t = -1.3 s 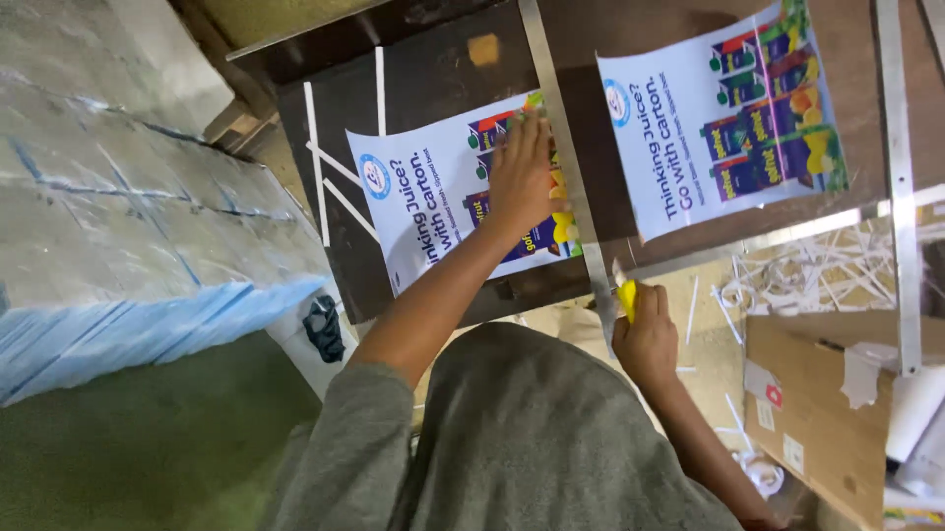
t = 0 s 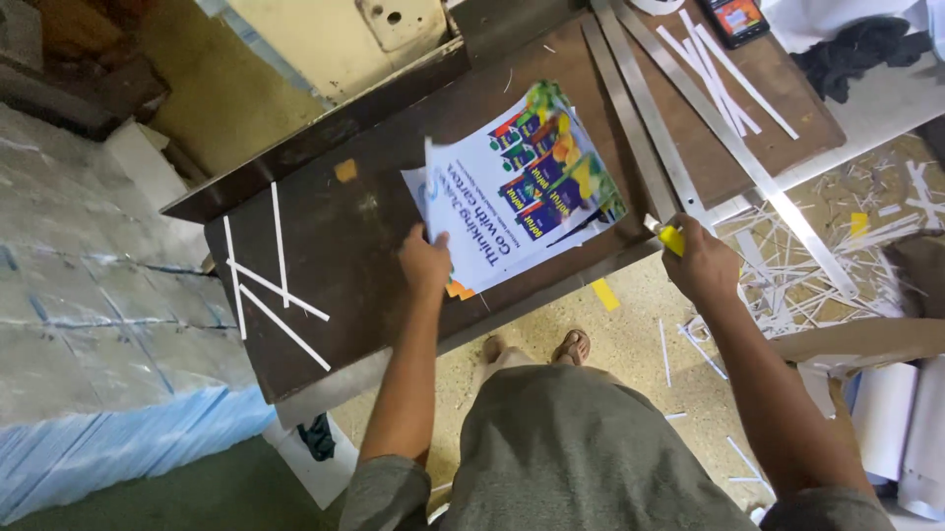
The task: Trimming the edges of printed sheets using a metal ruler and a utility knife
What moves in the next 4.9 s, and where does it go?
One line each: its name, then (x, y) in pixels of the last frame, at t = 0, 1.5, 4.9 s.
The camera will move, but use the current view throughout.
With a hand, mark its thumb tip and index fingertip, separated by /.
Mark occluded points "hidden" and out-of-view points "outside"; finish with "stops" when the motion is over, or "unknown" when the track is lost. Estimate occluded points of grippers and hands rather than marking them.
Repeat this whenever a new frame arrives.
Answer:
yellow utility knife: (670, 237) outside hidden
single juice poster: (517, 192) outside hidden
shorter metal ruler: (628, 125) (642, 164) (642, 164)
left hand: (452, 240)/(428, 236) outside outside
right hand: (668, 249)/(676, 221) outside unknown

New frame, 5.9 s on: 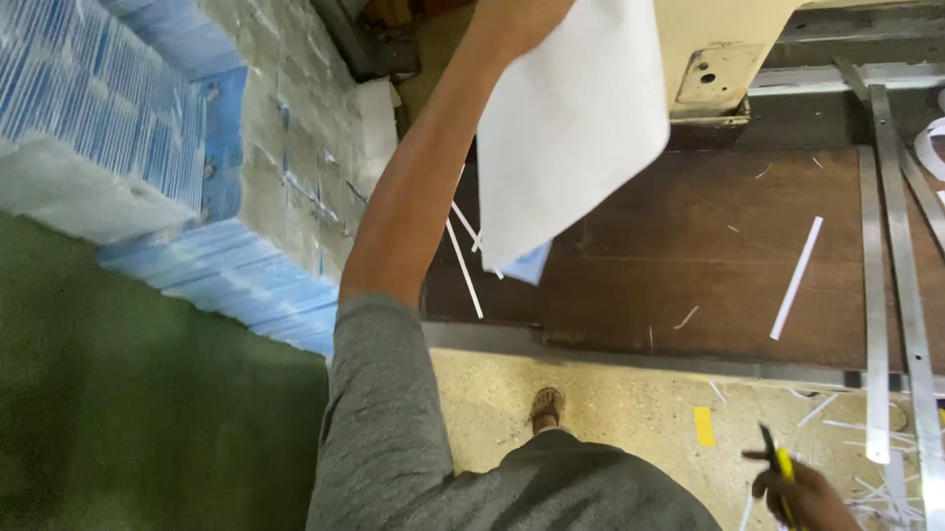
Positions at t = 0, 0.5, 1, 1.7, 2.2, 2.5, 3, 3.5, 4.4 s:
yellow utility knife: (780, 460) (672, 281) (752, 323) (821, 332) (906, 398) (899, 404) (917, 430) outside (856, 510)
long curled juice poster sheet: (569, 133) (580, 222) (593, 264) (595, 258) (587, 262) (589, 254) (628, 250) (634, 253) (620, 263)
long metal ruler with holes: (908, 302) (908, 302) (908, 302) (908, 302) (908, 302) (923, 320) (925, 319) (926, 307) (830, 279)
left hand: (568, 13)/(565, 3) (628, 311)/(634, 308) (574, 333)/(572, 301) (600, 317)/(582, 274) (588, 316)/(600, 273) (609, 277)/(611, 268) (695, 267)/(695, 216) (774, 255)/(768, 230) (784, 335)/(796, 286)
right hand: (759, 484)/(743, 466) (632, 292)/(675, 250) (722, 307)/(733, 317) (793, 321)/(796, 321) (883, 391)/(899, 401) (878, 397)/(901, 402) (875, 423)/(937, 424) (923, 463)/outside (830, 504)/(856, 494)

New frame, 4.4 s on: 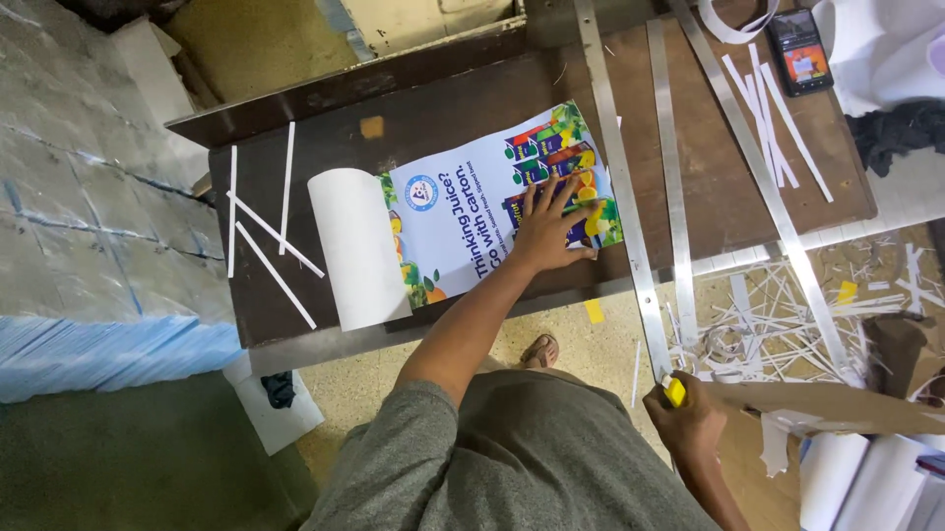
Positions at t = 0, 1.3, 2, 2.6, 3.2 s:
yellow utility knife: (673, 391) (644, 332) (714, 283) (484, 348) (466, 336)
shorter metal ruler: (672, 184) (672, 184) (689, 143) (429, 223) (422, 208)
long metal ruler with holes: (623, 192) (605, 225) stops
left hand: (599, 254)/(601, 201) (580, 232)/(571, 189) (342, 248)/(306, 216) (369, 222)/(350, 188) (414, 233)/(391, 181)
right hand: (655, 392)/(673, 376) (626, 331)/(645, 328) (705, 285)/(714, 258) (478, 349)/(484, 324) (453, 334)/(465, 324)

